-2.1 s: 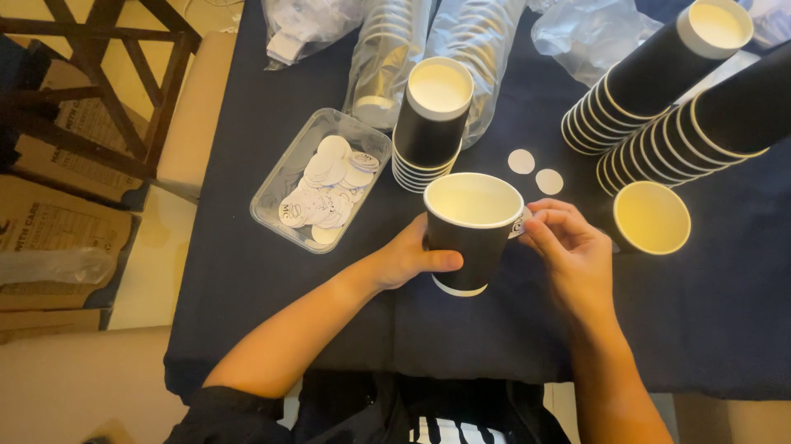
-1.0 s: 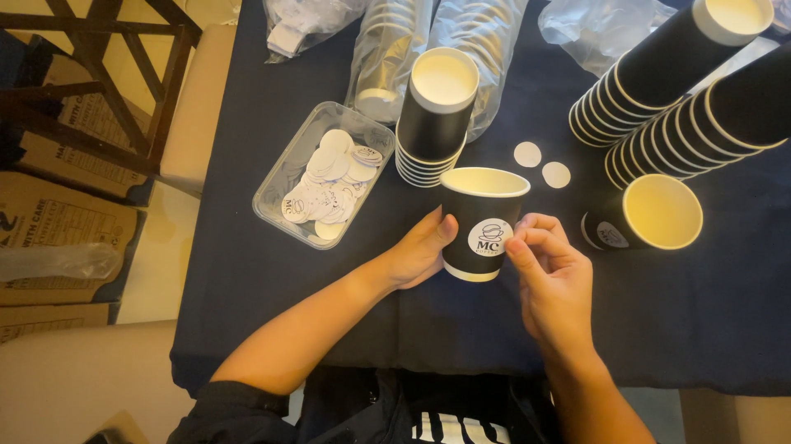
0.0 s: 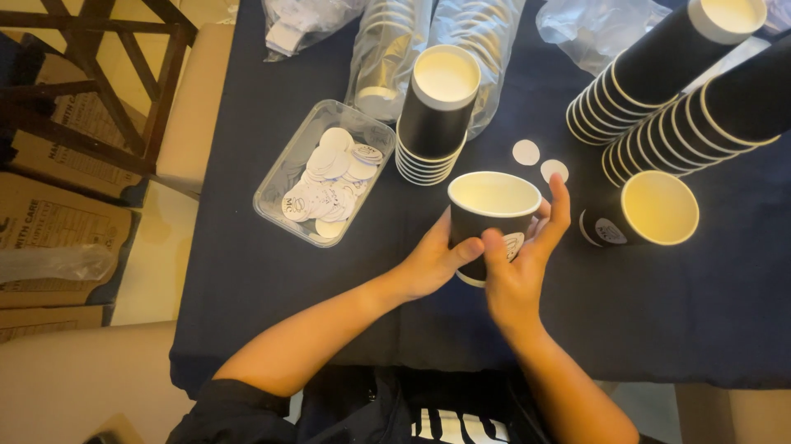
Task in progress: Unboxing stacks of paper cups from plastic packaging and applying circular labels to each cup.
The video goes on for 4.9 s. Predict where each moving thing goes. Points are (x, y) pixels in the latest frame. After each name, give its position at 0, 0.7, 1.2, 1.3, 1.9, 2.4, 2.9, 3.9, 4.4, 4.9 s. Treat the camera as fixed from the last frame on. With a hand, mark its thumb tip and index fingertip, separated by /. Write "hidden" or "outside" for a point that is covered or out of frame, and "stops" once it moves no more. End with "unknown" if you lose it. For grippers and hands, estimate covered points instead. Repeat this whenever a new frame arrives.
black paper cup: (491, 224) (502, 228) (722, 208) (708, 211) (671, 209) stops
black paper cup: (440, 97) (440, 97) (440, 97) (440, 97) (440, 97) (439, 121) (487, 164) (485, 185) (456, 211) (458, 184)
short stack of black paper cups: (428, 155) (428, 155) (428, 155) (428, 155) (428, 155) (428, 173) (444, 194) (415, 156) stops
round MC logo sticker: (510, 245) (508, 263) hidden hidden hidden hidden hidden hidden hidden hidden
left hand: (478, 240)/(489, 194) (483, 256)/(498, 197) (581, 241)/(600, 219) (615, 250)/(645, 213) (434, 181)/(447, 161) (448, 174)/(400, 96) (481, 229)/(449, 137) (369, 172)/(341, 157) (346, 168)/(340, 164) (349, 158)/(350, 148)
right hand: (498, 231)/(566, 182) (496, 260)/(554, 195) (666, 214)/(780, 207) (656, 218)/(765, 210) (550, 217)/(549, 210) (397, 157)/(461, 81) (447, 210)/(507, 111) (500, 202)/(500, 163) (453, 249)/(470, 176) (440, 241)/(500, 142)

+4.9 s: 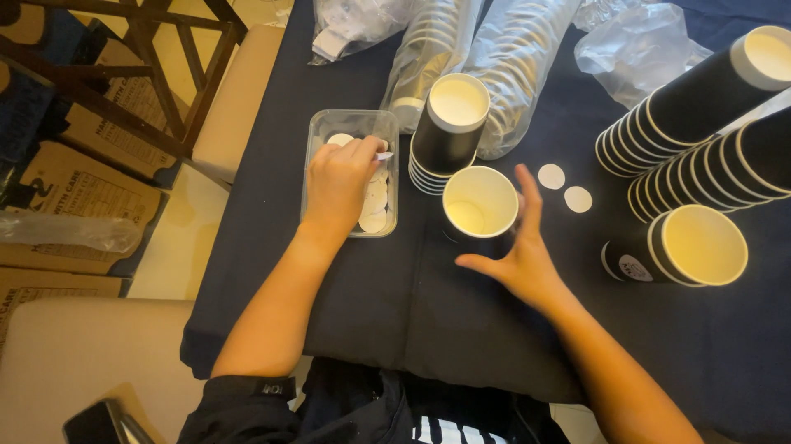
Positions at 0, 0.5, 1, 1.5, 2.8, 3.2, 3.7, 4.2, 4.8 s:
round MC logo sticker: (382, 157) (416, 155) (492, 221) (484, 213) (486, 220) stops
left hand: (375, 162)/(377, 152) (409, 157)/(400, 135) (488, 228)/(484, 215) (486, 236)/(491, 228) (486, 242)/(491, 235) stops
right hand: (456, 253)/(526, 161) (551, 205)/(556, 195) (505, 230)/(515, 216) (492, 237)/(496, 228) (492, 244)/(497, 237) stops

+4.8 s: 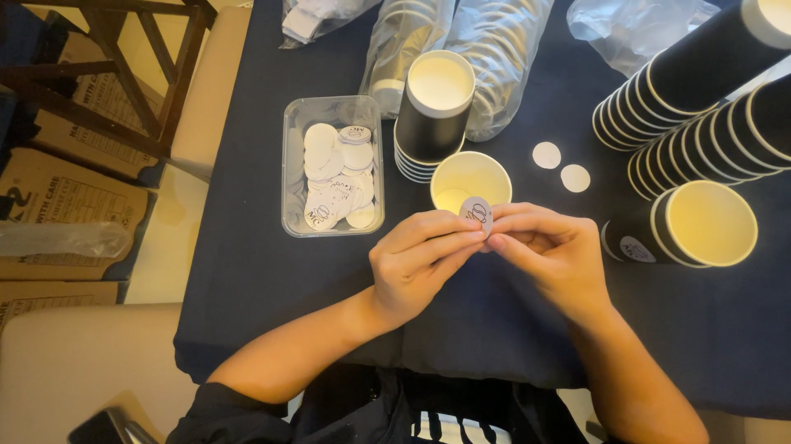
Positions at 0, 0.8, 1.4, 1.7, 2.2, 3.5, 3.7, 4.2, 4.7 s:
black paper cup: (470, 184) (470, 184) (470, 184) (470, 184) (470, 184) (461, 217) (467, 219) (477, 216) (476, 215)
round MC logo sticker: (476, 216) (475, 215) (484, 222) (481, 219) (457, 201) (525, 241) (517, 260) (491, 242) (483, 233)
white round sticker backing: hidden hidden hidden (490, 230) (533, 165) stops
left hand: (482, 241)/(483, 232) (479, 240)/(482, 232) (490, 244)/(481, 227) (473, 228)/(468, 226) (442, 203)/(434, 205) (492, 225)/(472, 179) (475, 208)/(476, 182) (455, 196)/(487, 189) (457, 200)/(482, 177)
right hand: (491, 238)/(489, 231) (489, 242)/(489, 230) (488, 236)/(491, 232) (500, 231)/(504, 228) (563, 172)/(569, 165) (545, 236)/(537, 234) (536, 255)/(532, 260) (516, 235)/(513, 241) (504, 226)/(505, 228)

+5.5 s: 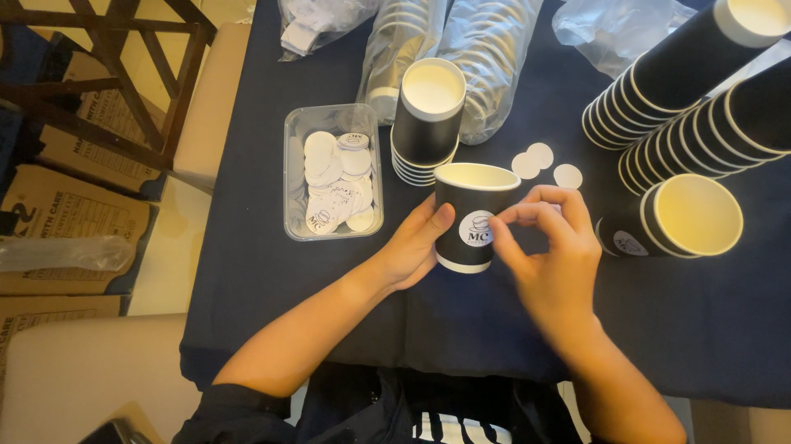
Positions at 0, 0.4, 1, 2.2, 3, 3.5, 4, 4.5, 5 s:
black paper cup: (472, 217) (476, 223) (468, 217) (747, 212) (714, 214) stops
left hand: (454, 205)/(476, 181) (455, 211)/(483, 191) (441, 207)/(474, 179) (402, 175)/(412, 175) (353, 169)/(348, 148) (369, 161)/(363, 152) (452, 139)/(405, 68) (355, 171)/(353, 164) (358, 167)/(353, 166)
right hand: (488, 215)/(509, 221) (516, 211)/(531, 200) (478, 235)/(521, 197) (692, 215)/outside (519, 181)/(513, 159) (528, 168)/(528, 161) (537, 166)/(532, 170) (526, 181)/(515, 169) (513, 186)/(499, 175)

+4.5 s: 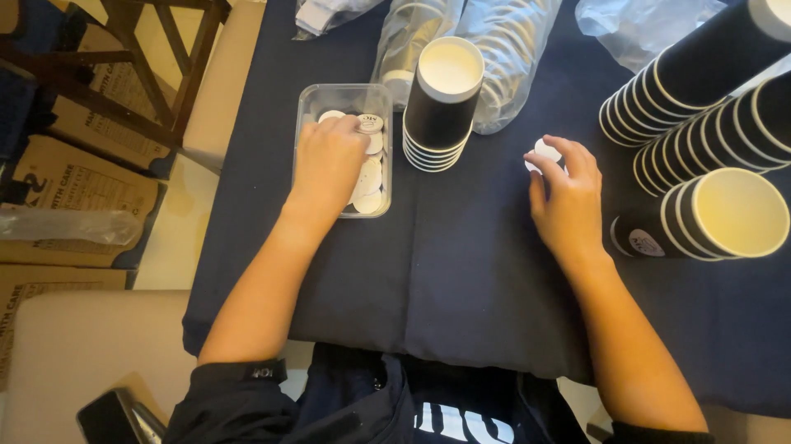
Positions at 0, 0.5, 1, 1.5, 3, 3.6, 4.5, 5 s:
round MC logo sticker: hidden hidden (465, 207) (480, 194) (467, 197) stops
left hand: (365, 154)/(363, 147) (367, 150)/(363, 148) (464, 206)/(455, 182) (466, 201)/(468, 191) (467, 206)/(471, 192) stops
right hand: (539, 173)/(529, 160) (525, 176)/(512, 165) (476, 210)/(482, 199) (490, 197)/(489, 194) (473, 214)/(475, 205) (470, 212)/(472, 203) (470, 213)/(470, 208) (472, 218)/(475, 210)

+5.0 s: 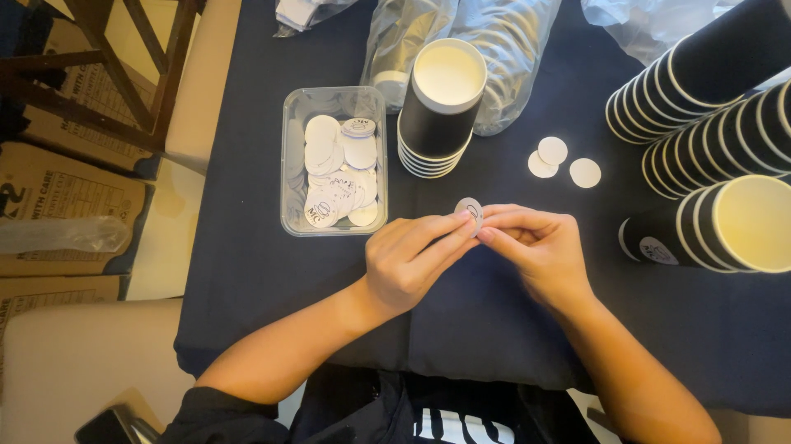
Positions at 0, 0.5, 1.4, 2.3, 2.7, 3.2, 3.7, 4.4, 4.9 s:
black paper cup: (442, 92) (442, 92) (442, 92) (442, 92) (462, 101) (523, 166) (511, 172) (470, 154) (524, 228)
short stack of black paper cups: (431, 149) (431, 149) (431, 149) (431, 149) (457, 169) (500, 229) (498, 222) (543, 123) (543, 123)
round MC logo sticker: (470, 216) (471, 214) (479, 217) (513, 194) (566, 117) (599, 118) (584, 120) (662, 181) (696, 172)
left hand: (473, 230)/(478, 223) (472, 229)/(479, 222) (475, 228)/(473, 220) (502, 213)/(486, 206) (498, 146)/(447, 68) (548, 206)/(496, 111) (544, 206)/(498, 116) (493, 190)/(404, 89) (495, 278)/(476, 199)
right hand: (476, 234)/(480, 226) (480, 232)/(482, 222) (481, 227)/(483, 219) (528, 193)/(526, 191) (506, 205)/(566, 144) (459, 237)/(589, 138) (463, 241)/(575, 140) (500, 220)/(640, 185) (512, 285)/(679, 188)

